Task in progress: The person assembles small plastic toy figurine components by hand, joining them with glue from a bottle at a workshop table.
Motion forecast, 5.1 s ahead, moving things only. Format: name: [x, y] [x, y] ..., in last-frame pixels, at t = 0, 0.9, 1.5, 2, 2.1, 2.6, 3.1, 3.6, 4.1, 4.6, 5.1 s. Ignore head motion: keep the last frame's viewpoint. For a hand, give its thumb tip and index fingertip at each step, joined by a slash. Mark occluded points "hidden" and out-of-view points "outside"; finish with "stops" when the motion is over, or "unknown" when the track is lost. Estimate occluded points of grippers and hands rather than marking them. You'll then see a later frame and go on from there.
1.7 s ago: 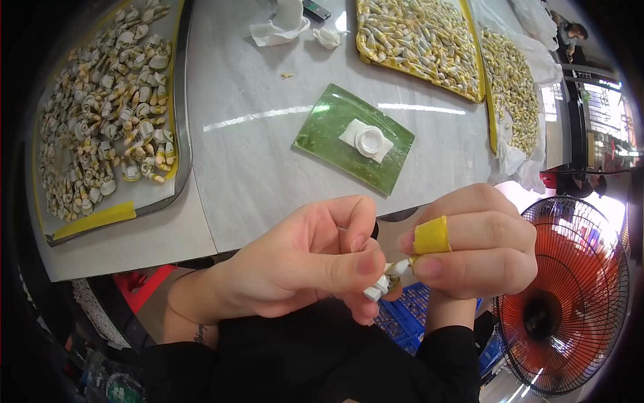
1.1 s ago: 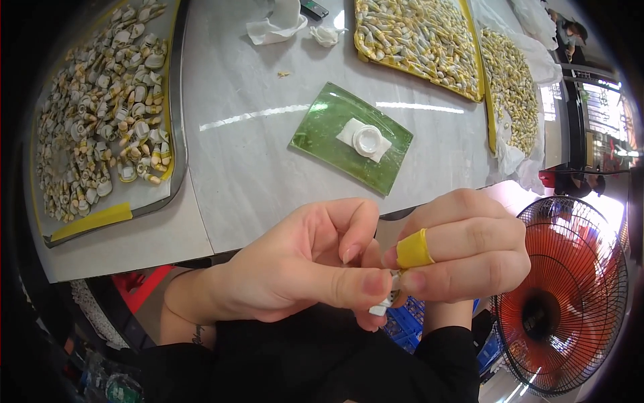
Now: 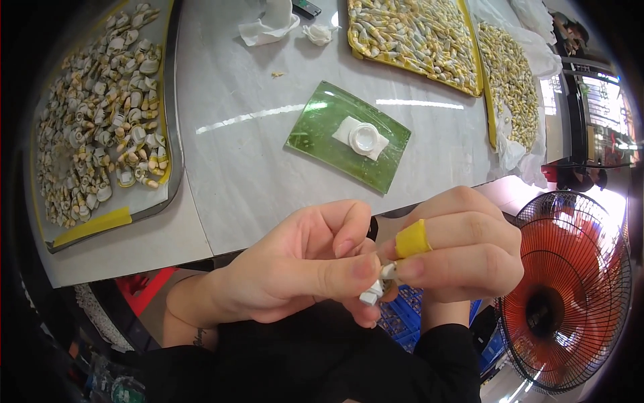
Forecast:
white and gold figurine torso: [374, 291] [372, 266] [312, 260] [331, 262] [326, 264] [313, 260] [309, 251] [333, 255] [338, 265] [352, 294] [353, 296]
white and gold figurine arm: [389, 271] [383, 284] [300, 276] [334, 274] [331, 277] [326, 281] [328, 271] [340, 269] [353, 287] [372, 306] [372, 307]
white and gold figurine arm: hidden hidden hidden [459, 174] [413, 175] [380, 150] [369, 147] [371, 268] [365, 269] [363, 285] [366, 284]
left hand: [369, 262]/[336, 252] [379, 310]/[334, 251] [292, 286]/[280, 201] [307, 282]/[308, 205] [301, 289]/[299, 208] [295, 291]/[270, 215] [301, 288]/[265, 211] [310, 278]/[296, 200] [328, 306]/[287, 210] [331, 303]/[335, 279] [345, 299]/[338, 276]
right hand: [386, 276]/[401, 258] [403, 286]/[413, 289] [498, 109]/[501, 103] [468, 179]/[471, 167] [423, 179]/[427, 173] [409, 161]/[398, 141] [399, 165]/[386, 143] [372, 291]/[393, 281] [365, 270]/[377, 271] [363, 277]/[374, 278] [362, 290]/[376, 287]

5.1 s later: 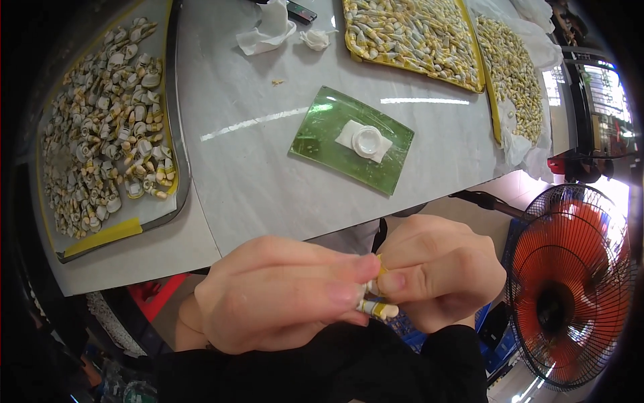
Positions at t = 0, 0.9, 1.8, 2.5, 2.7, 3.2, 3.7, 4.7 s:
white and gold figurine arm: [373, 287] [379, 321] hidden hidden hidden hidden hidden hidden
white and gold figurine torso: hidden hidden hidden outside [306, 371] [347, 264] [325, 265] [350, 269]
left hand: [354, 301]/[346, 280] [375, 318]/[372, 254] [64, 138]/[65, 99] unknown
right hand: [370, 292]/[383, 290] [377, 307]/[389, 297] [489, 226]/[481, 184] [493, 167]/[502, 153] [452, 56]/[447, 40] [422, 39]/[427, 34] [435, 130]/[426, 118] [398, 248]/[417, 247]

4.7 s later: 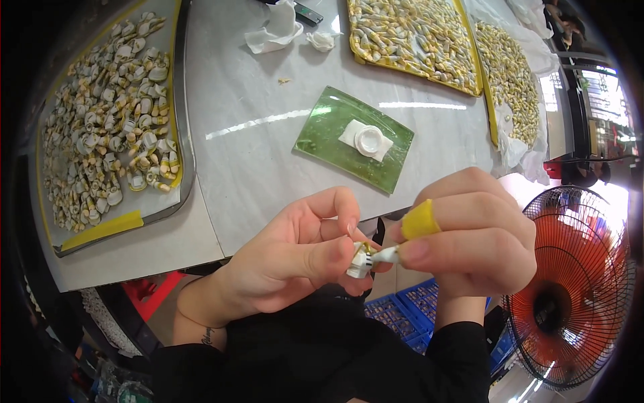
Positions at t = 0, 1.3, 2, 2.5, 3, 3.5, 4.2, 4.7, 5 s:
white and gold figurine torso: [359, 262] [383, 285] [377, 290] [396, 305] [396, 305] [392, 304] [390, 304] [373, 290] [367, 283]
white and gold figurine arm: [386, 256] [405, 259] [402, 267] [417, 291] [418, 285] [414, 284] [411, 282] [396, 269] [386, 262]
left hand: [341, 244]/[350, 229] [362, 252]/[365, 245] [370, 263]/[345, 245] [392, 283]/[360, 258] [391, 283]/[357, 259] [389, 281]/[357, 259] [384, 277]/[354, 255] [368, 257]/[337, 245] [361, 251]/[333, 243]
right hand: [408, 240]/[427, 239] [528, 116]/[534, 98] [516, 122]/[517, 116] [406, 302]/[437, 267] [397, 297]/[429, 262] [399, 288]/[427, 258] [395, 287]/[422, 253] unknown

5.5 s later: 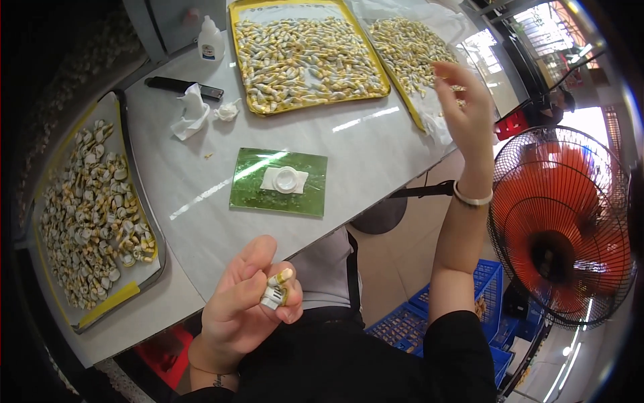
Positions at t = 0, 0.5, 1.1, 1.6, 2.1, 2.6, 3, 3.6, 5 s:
white and gold figurine torso: [275, 296] [293, 282] [284, 281] [280, 277] [282, 278] [297, 298] [309, 307] [316, 316] [326, 305]
white and gold figurine arm: [281, 277] [300, 263] [291, 261] [284, 266] [293, 293] [317, 310] [329, 314] [332, 321] [323, 319]
white and gold figurine arm: hidden hidden [304, 176] [330, 197] [308, 270] [315, 293] [322, 296] [325, 301] [332, 316]
left hand: [260, 274]/[253, 274] [271, 261]/[259, 264] [263, 267]/[247, 263] [263, 284]/[238, 257] [280, 311]/[226, 259] [311, 308]/[248, 302] [306, 320]/[283, 319] [310, 329]/[286, 322] [339, 324]/[312, 278]
right hand: [458, 94]/[457, 81] [427, 95]/[431, 93] [321, 182]/[317, 174] [322, 211]/[333, 194] [316, 274]/[330, 259] [323, 294]/[327, 283] [327, 297]/[333, 284] [336, 304]/[335, 287] [350, 317]/[336, 307]

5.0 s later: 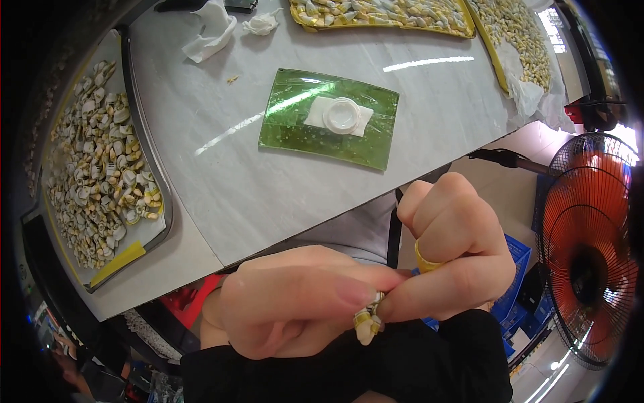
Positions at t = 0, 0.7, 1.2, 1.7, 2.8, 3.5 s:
white and gold figurine torso: [370, 304] [348, 260] [257, 214] [284, 212] [269, 206] [237, 205]
white and gold figurine arm: [364, 326] [322, 257] [238, 210] [268, 209] [254, 204] [215, 204]
white and gold figurine arm: [375, 321] [330, 275] hidden hidden hidden hidden
orange pedestal fan: [588, 252] [588, 252] [588, 252] [597, 220] [587, 221] [585, 230]
left hand: [379, 319]/[363, 287] [342, 278]/[272, 209] [266, 223]/[220, 172] [288, 217]/[246, 173] [278, 211]/[236, 172] [240, 213]/[195, 173]
right hand: [398, 325]/[383, 306] [442, 228]/[446, 220] [513, 255]/[518, 235] [532, 253]/[538, 242] [526, 258]/[533, 235] [512, 157]/[508, 159]

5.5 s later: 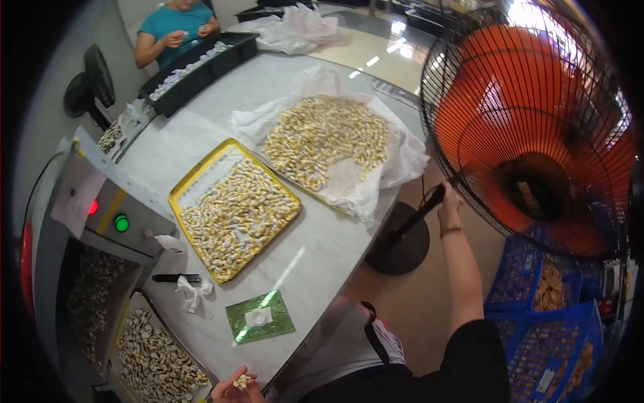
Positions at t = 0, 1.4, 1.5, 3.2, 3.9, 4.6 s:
white and gold figurine torso: [245, 380] [264, 374] [265, 374] [298, 379] [284, 384] [307, 371]
white and gold figurine arm: [240, 384] hidden hidden hidden [278, 389] [302, 377]
white and gold figurine arm: hidden hidden hidden hidden [285, 391] [312, 377]
orange pedestal fan: [528, 146] [549, 169] stops
left hand: [245, 379]/[225, 378] [271, 372]/[250, 374] [271, 372]/[250, 374] [305, 375]/[288, 371] [294, 385]/[269, 376] [320, 379]/[288, 362]
right hand: [444, 184]/[446, 185] outside outside [339, 358]/[327, 353] [432, 251]/[426, 245] [319, 368]/[311, 363]

